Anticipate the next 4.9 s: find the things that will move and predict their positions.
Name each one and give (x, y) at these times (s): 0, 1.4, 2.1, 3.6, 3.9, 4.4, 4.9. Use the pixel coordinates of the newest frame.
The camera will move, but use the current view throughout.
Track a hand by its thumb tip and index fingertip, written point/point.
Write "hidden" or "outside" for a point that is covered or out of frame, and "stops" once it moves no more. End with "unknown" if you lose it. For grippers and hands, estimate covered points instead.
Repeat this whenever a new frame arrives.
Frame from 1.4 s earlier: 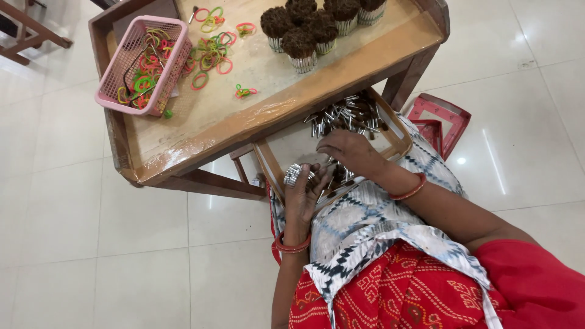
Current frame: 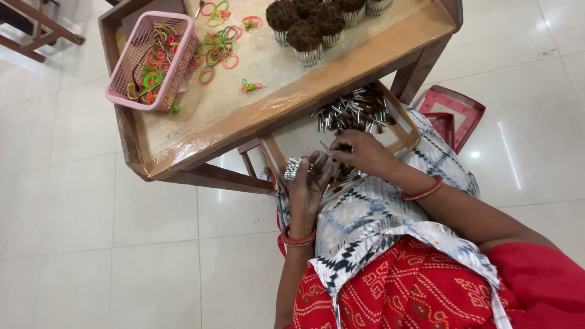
bundle of brush heads with silver ferrules: (299, 169) (309, 173) (292, 173) (297, 170) (303, 170) (314, 172) (317, 170)
left hand: (304, 161)/(310, 159) (319, 169)/(321, 164) (297, 166)/(298, 163) (305, 162)/(307, 160) (314, 165)/(321, 162) (323, 167)/(327, 164) (328, 165)/(331, 165)
right hand: (331, 155)/(335, 152) (319, 167)/(306, 145) (340, 176)/(340, 173) (329, 178)/(327, 167) (329, 184)/(320, 176) (347, 135)/(347, 131) (349, 130)/(353, 128)

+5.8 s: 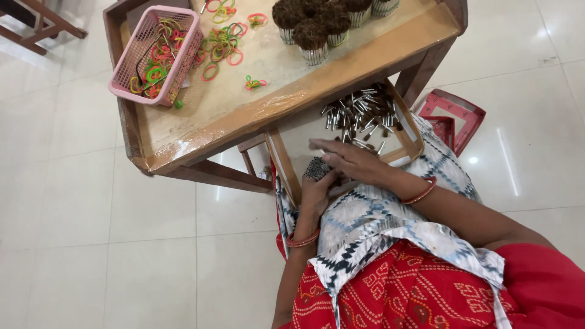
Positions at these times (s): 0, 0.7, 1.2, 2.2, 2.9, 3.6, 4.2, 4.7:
bundle of brush heads with silver ferrules: (319, 169) (321, 168) (320, 170) (305, 172) (289, 178) (295, 175) (304, 171) (302, 172)
left hand: (335, 169)/(334, 163) (332, 170)/(337, 165) (333, 169)/(336, 163) (311, 165)/(311, 160) (288, 172)/(287, 164) (296, 168)/(296, 162) (313, 163)/(315, 162) (313, 166)/(315, 164)
right hand: (326, 157)/(315, 140) (334, 145)/(319, 140) (328, 160)/(314, 151) (332, 163)/(332, 157) (329, 166)/(333, 158) (338, 162)/(346, 157) (327, 173)/(326, 162) (333, 160)/(329, 162)

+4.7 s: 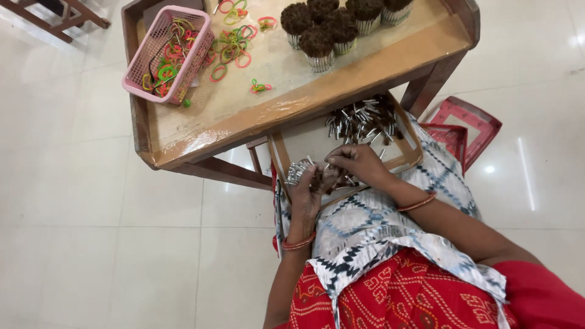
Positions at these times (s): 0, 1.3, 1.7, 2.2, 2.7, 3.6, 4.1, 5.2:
bundle of brush heads with silver ferrules: (302, 174) (325, 167) (312, 163) (304, 166) (312, 167) (302, 165) (310, 163) (309, 166)
left hand: (312, 168)/(315, 166) (337, 167)/(341, 164) (320, 160)/(322, 156) (314, 161)/(316, 158) (314, 161)/(323, 161) (306, 159)/(305, 152) (319, 157)/(321, 156) (321, 163)/(319, 156)
right hand: (332, 162)/(329, 164) (361, 133)/(352, 126) (345, 132)/(350, 128) (335, 149)/(332, 146) (333, 169)/(323, 164) (344, 142)/(341, 140) (327, 167)/(328, 159) (327, 146)/(317, 127)

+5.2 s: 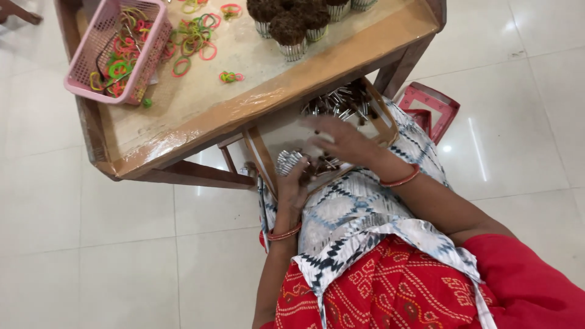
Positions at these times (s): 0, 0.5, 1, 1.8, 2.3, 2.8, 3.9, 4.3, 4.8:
bundle of brush heads with silver ferrules: (292, 164) (289, 164) (288, 164) (288, 166) (290, 164) (281, 165) (287, 164) (276, 169) (277, 166)
left hand: (305, 160)/(302, 153) (298, 158)/(294, 150) (297, 158)/(294, 150) (297, 160)/(296, 156) (299, 158)/(298, 154) (289, 159)/(289, 156) (297, 158)/(293, 154) (278, 162)/(280, 159) (278, 161)/(281, 157)
right hand: (312, 143)/(301, 123) (332, 157)/(335, 156) (333, 152)/(332, 152) (337, 136)/(334, 131) (340, 151)/(340, 144) (332, 144)/(331, 141) (315, 164)/(316, 157) (322, 139)/(315, 136) (315, 158)/(319, 156)

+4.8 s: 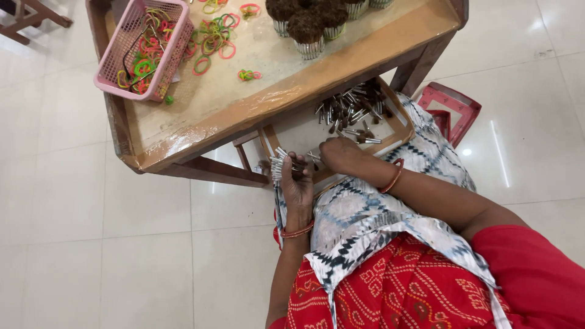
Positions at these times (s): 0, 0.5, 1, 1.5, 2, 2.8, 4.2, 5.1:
bundle of brush heads with silver ferrules: (285, 164) (293, 163) (305, 170) (309, 163) (306, 163) (299, 164) (289, 162) (307, 161)
left hand: (286, 159)/(289, 155) (303, 155)/(303, 154) (323, 170)/(318, 150) (319, 161)/(320, 159) (316, 158)/(318, 156) (308, 159)/(311, 157) (296, 155)/(292, 151) (317, 158)/(319, 155)
right hand: (323, 156)/(327, 154) (322, 151)/(325, 147) (323, 187)/(298, 164) (351, 128)/(349, 122) (351, 145)/(353, 138) (335, 164)/(321, 164) (330, 156)/(334, 153) (350, 131)/(357, 131)

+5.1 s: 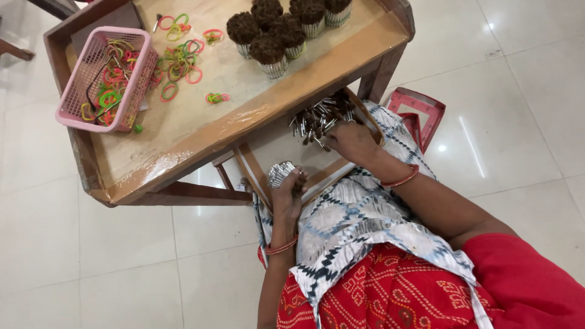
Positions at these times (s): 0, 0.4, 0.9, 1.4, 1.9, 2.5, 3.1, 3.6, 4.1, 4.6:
bundle of brush heads with silver ferrules: (285, 175) (287, 176) (291, 177) (294, 177) (290, 178) (282, 176) (271, 180) (277, 179) (277, 178) (286, 179)
left hand: (296, 172)/(297, 168) (297, 171)/(297, 167) (308, 182)/(303, 166) (307, 174)/(309, 173) (303, 175)/(305, 173) (293, 171)/(290, 167) (282, 173)/(279, 169) (290, 172)/(286, 168) (286, 171)/(285, 168) (301, 176)/(301, 171)
right hand: (325, 143)/(332, 143) (307, 173)/(310, 168) (309, 202)/(279, 185) (320, 131)/(314, 128) (299, 122)/(294, 118) (301, 174)/(307, 172) (304, 161)/(300, 159) (297, 166)/(294, 159) (295, 175)/(294, 168) (301, 146)/(297, 145)

